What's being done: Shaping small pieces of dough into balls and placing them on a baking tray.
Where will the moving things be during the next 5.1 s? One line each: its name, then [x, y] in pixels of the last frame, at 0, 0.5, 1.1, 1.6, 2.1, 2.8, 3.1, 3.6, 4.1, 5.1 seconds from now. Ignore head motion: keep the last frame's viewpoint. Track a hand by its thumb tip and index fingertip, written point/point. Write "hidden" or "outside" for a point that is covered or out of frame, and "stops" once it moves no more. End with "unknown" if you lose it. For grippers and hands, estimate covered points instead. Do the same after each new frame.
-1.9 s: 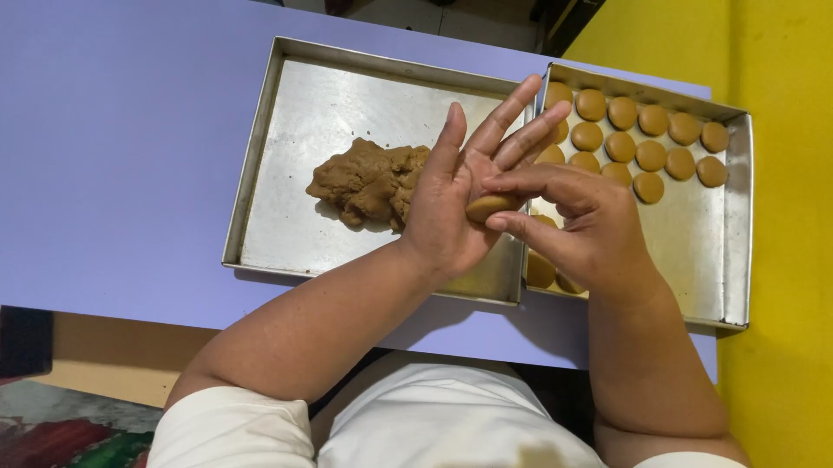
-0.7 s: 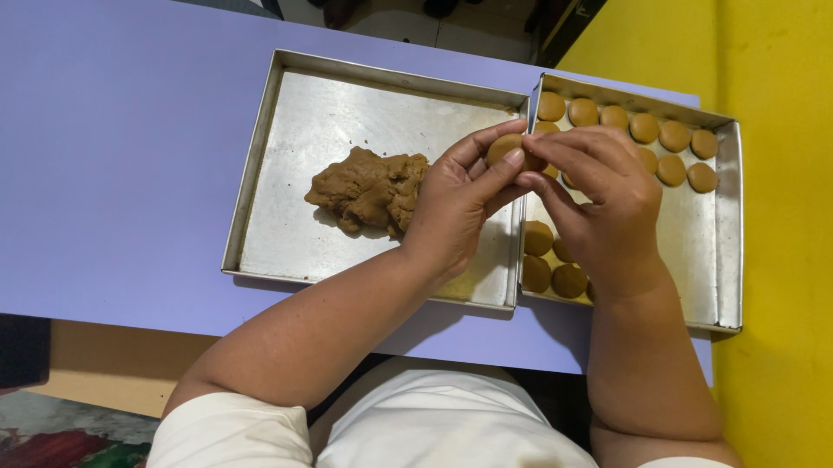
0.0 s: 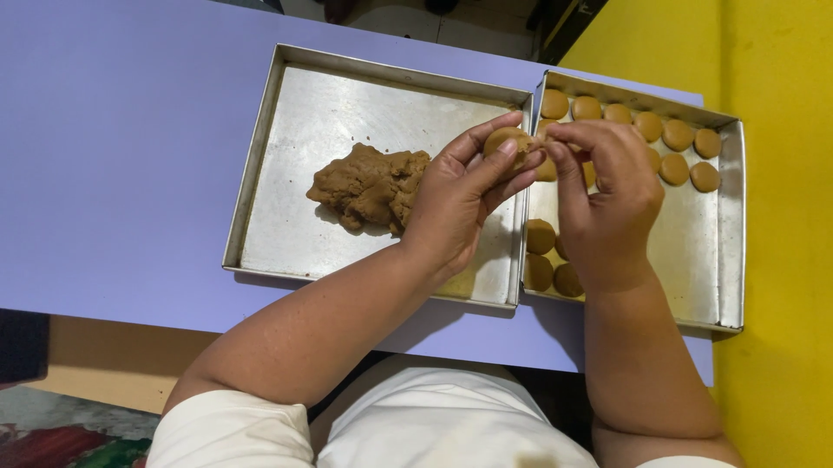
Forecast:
round brown dough piece: [509, 146] [500, 140] [514, 139] [520, 141] [470, 184] hidden hidden hidden hidden hidden
tiny brown dough scrap: [543, 140] [498, 234] [498, 234] [498, 234] hidden hidden hidden hidden hidden hidden
left hand: [516, 149]/[519, 114] [497, 134]/[503, 103] [507, 143]/[524, 124] [512, 148]/[531, 126] [460, 115]/[525, 97] [500, 153]/[575, 139] [438, 120]/[537, 94] [435, 125]/[536, 90] [462, 146]/[564, 131] [477, 157]/[559, 142]
right hand: [552, 139]/[551, 132] [530, 154]/[540, 123] [519, 163]/[517, 146] [521, 158]/[525, 149] [489, 201]/[473, 187] [486, 251]/[456, 137] [430, 315]/[395, 208] [472, 255]/[457, 148] [513, 240]/[495, 131] [520, 273]/[468, 155]

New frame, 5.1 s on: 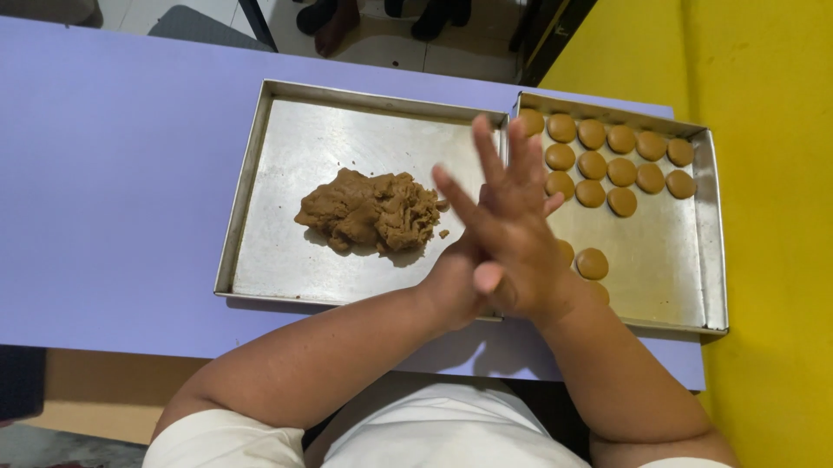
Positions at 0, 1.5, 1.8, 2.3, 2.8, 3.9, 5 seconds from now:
left hand: [451, 175]/[530, 158] [410, 157]/[503, 120] [479, 187]/[519, 164] [441, 179]/[508, 143] [500, 196]/[532, 158] [416, 152]/[492, 115] [448, 162]/[514, 132]
right hand: [491, 284]/[438, 175] [460, 253]/[444, 160] [461, 294]/[426, 191] [430, 329]/[389, 235] [438, 308]/[395, 210] [434, 308]/[393, 216] [452, 260]/[434, 157]

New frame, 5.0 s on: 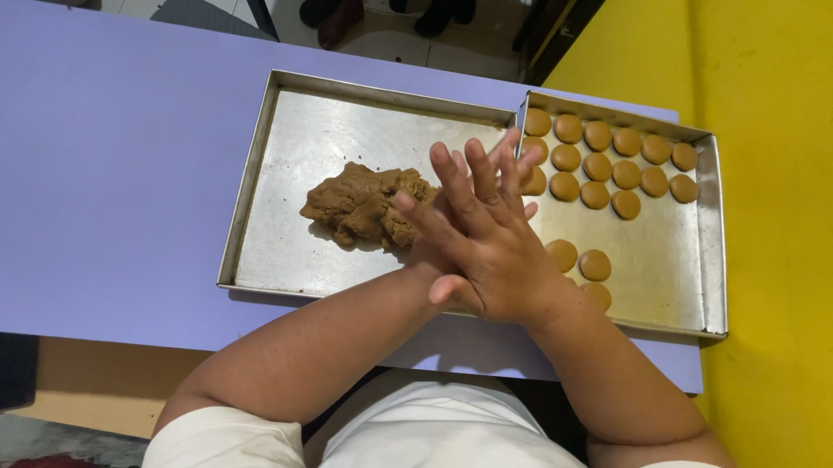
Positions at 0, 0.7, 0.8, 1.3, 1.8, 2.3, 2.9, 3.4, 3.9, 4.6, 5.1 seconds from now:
round brown dough piece: hidden [483, 240] [485, 243] [485, 248] [485, 254] [485, 260] [489, 259] [491, 259] [494, 267] [479, 254] [522, 234]
left hand: [461, 157]/[528, 130] [441, 140]/[526, 126] [443, 144]/[530, 131] [452, 171]/[474, 116] [438, 156]/[532, 142] [441, 158]/[549, 161] [441, 160]/[528, 141] [445, 156]/[542, 152] [448, 157]/[552, 158] [427, 147]/[516, 128] [487, 159]/[547, 147]
right hand: [463, 256]/[448, 152] [568, 193]/[529, 84] [531, 193]/[507, 89] [443, 219]/[424, 110] [461, 209]/[443, 103] [477, 205]/[459, 102] [451, 236]/[433, 129] [566, 158]/[501, 80] [545, 157]/[484, 99] [495, 254]/[479, 231] [530, 242]/[526, 212]

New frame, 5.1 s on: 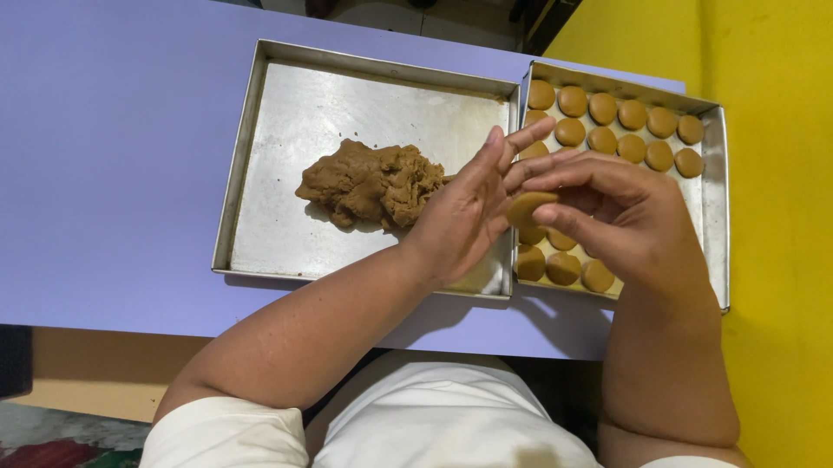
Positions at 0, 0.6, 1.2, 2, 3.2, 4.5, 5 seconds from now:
round brown dough piece: [531, 209] [598, 176] [547, 187] [533, 189] stops
small rough brown dough lump: hidden hidden hidden hidden hidden [467, 176] [449, 187]
left hand: [493, 130]/[555, 118] [539, 174]/[543, 143] [487, 139]/[487, 110] [455, 116]/[447, 81] [425, 99]/[414, 62] stops
right hand: [537, 218]/[533, 187] [611, 175]/[611, 143] [550, 182]/[549, 170] [551, 173]/[543, 161] [429, 212]/[435, 203] [473, 168]/[462, 169] [459, 204]/[450, 212]

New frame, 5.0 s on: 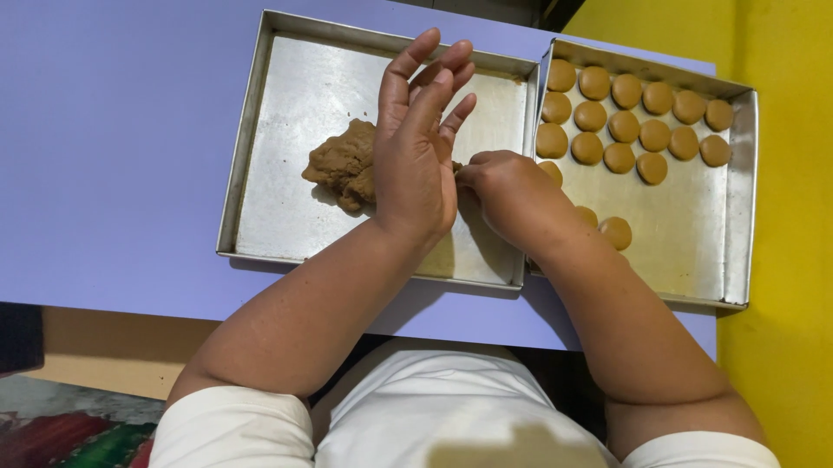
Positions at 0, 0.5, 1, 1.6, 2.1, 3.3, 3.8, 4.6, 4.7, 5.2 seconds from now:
small rough brown dough lump: [459, 172] [456, 165] [456, 161] [467, 153] [468, 154] [456, 160] [478, 137] [465, 156] [463, 159] [452, 176]
left hand: [444, 77]/[433, 40] [437, 76]/[428, 36] [438, 76]/[426, 39] [448, 82]/[487, 61] [449, 70]/[526, 57] [373, 63]/[417, 20] [393, 69]/[426, 27] [416, 68]/[427, 37] [414, 68]/[425, 36] [423, 67]/[482, 43]
right hand: [469, 190]/[460, 198] [451, 175]/[435, 160] [463, 162]/[465, 175] [470, 175]/[465, 132] [494, 172]/[489, 148] [454, 176]/[443, 152] [489, 135]/[477, 117] [465, 182]/[440, 162] [471, 170]/[442, 143] [463, 174]/[448, 158]

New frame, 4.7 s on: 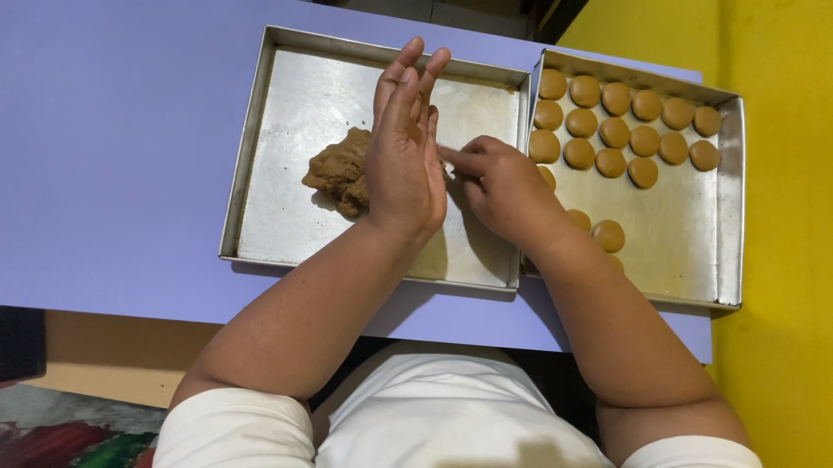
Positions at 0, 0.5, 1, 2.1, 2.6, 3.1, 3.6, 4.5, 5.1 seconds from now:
small rough brown dough lump: [459, 165] [447, 180] hidden hidden hidden hidden hidden hidden hidden
left hand: [411, 78]/[421, 48] [419, 77]/[475, 54] [463, 106]/[552, 89] [463, 106]/[562, 94] [463, 102]/[530, 68] [486, 132]/[534, 96] [455, 185]/[494, 81] [469, 34]/[571, 48] [490, 132]/[532, 52]
right hand: [468, 176]/[438, 150] [458, 178]/[443, 163] [473, 241]/[427, 114] [493, 238]/[454, 106] [475, 228]/[430, 95] [461, 255]/[417, 123] [476, 223]/[435, 80] [487, 197]/[482, 52] [506, 273]/[433, 145]

